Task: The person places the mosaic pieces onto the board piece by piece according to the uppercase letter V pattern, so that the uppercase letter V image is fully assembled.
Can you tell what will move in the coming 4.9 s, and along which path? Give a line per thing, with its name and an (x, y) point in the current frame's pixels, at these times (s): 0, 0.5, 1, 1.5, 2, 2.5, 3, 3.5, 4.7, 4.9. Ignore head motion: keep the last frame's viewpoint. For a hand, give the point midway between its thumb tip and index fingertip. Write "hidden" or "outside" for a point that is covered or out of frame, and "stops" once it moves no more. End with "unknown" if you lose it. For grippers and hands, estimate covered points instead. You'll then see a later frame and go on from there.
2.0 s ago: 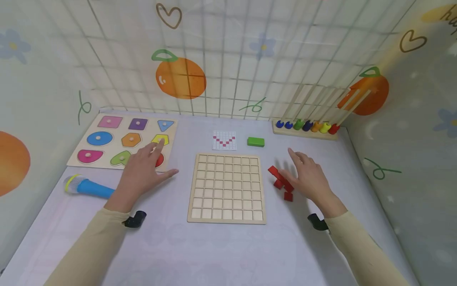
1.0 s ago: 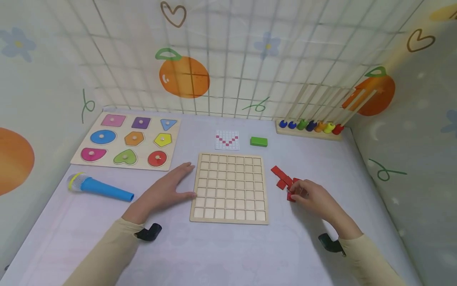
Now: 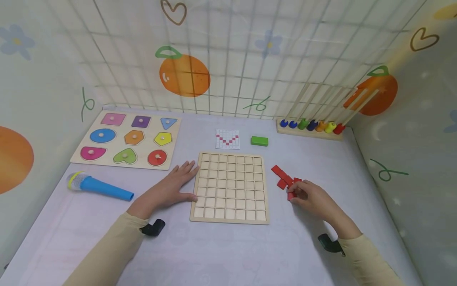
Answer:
red square mosaic tile: (291, 196) (291, 196) (287, 194) (277, 188) (261, 188) (245, 193) (233, 200) stops
right hand: (287, 197) (288, 197) (285, 195) (274, 189) (258, 189) (242, 193) (231, 201) (229, 204) (233, 200) (237, 198)

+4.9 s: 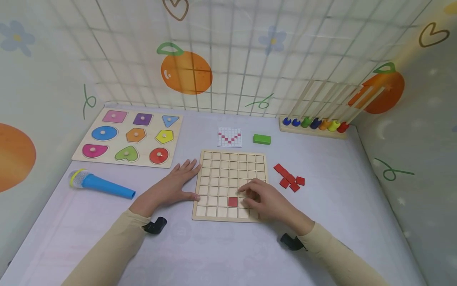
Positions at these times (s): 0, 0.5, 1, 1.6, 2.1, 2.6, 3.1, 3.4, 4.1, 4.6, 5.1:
red square mosaic tile: (284, 183) (284, 182) (283, 182) (282, 184) (280, 184) (279, 182) (267, 183) (257, 185) (232, 190) (226, 191) (223, 191)
right hand: (239, 197) (256, 191) (278, 183) (279, 184) (278, 186) (277, 181) (265, 183) (254, 186) (230, 190) (224, 191) (221, 193)

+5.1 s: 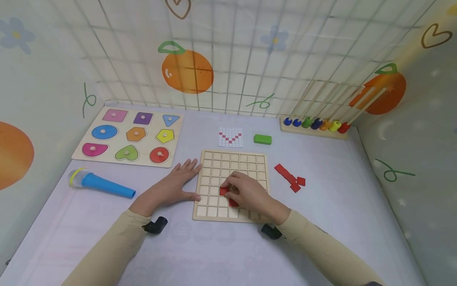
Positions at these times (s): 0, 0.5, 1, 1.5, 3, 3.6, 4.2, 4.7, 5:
right hand: (222, 192) (222, 192) (221, 191) (226, 190) (267, 171) (277, 166) stops

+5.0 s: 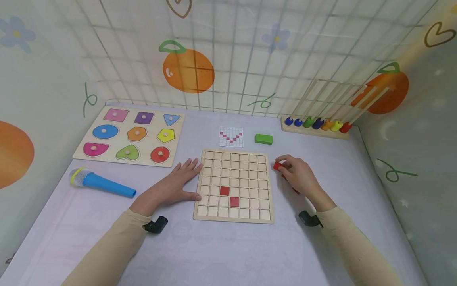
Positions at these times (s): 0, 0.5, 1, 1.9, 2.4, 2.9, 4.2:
red square mosaic tile: (277, 166) (271, 170) (261, 174) (238, 179) (227, 180) (221, 181) (215, 180)
right hand: (276, 165) (270, 168) (261, 172) (237, 178) (225, 180) (219, 179) (213, 181)

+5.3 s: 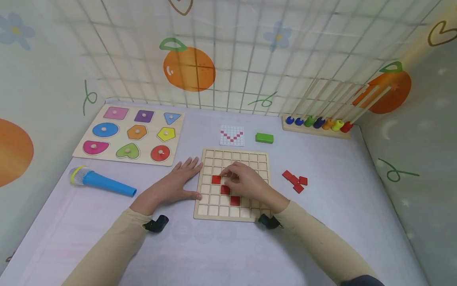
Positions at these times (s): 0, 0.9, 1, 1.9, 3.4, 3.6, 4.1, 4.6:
red square mosaic tile: (287, 175) (287, 175) (287, 175) hidden (285, 174) (284, 175) (282, 174) (276, 173)
right hand: (222, 180) (239, 181) (241, 181) (274, 176) (283, 175) (283, 174) (282, 172) (276, 171)

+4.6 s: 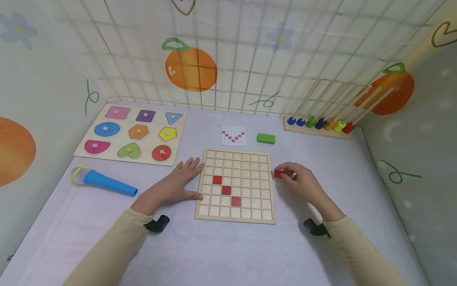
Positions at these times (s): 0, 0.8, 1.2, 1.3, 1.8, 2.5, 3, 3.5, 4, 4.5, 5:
red square mosaic tile: (278, 174) (261, 175) (252, 177) (249, 177) (237, 174) (220, 170) (215, 169) (211, 170) stops
right hand: (277, 172) (260, 175) (250, 176) (247, 176) (236, 174) (218, 169) (214, 168) (210, 168) stops

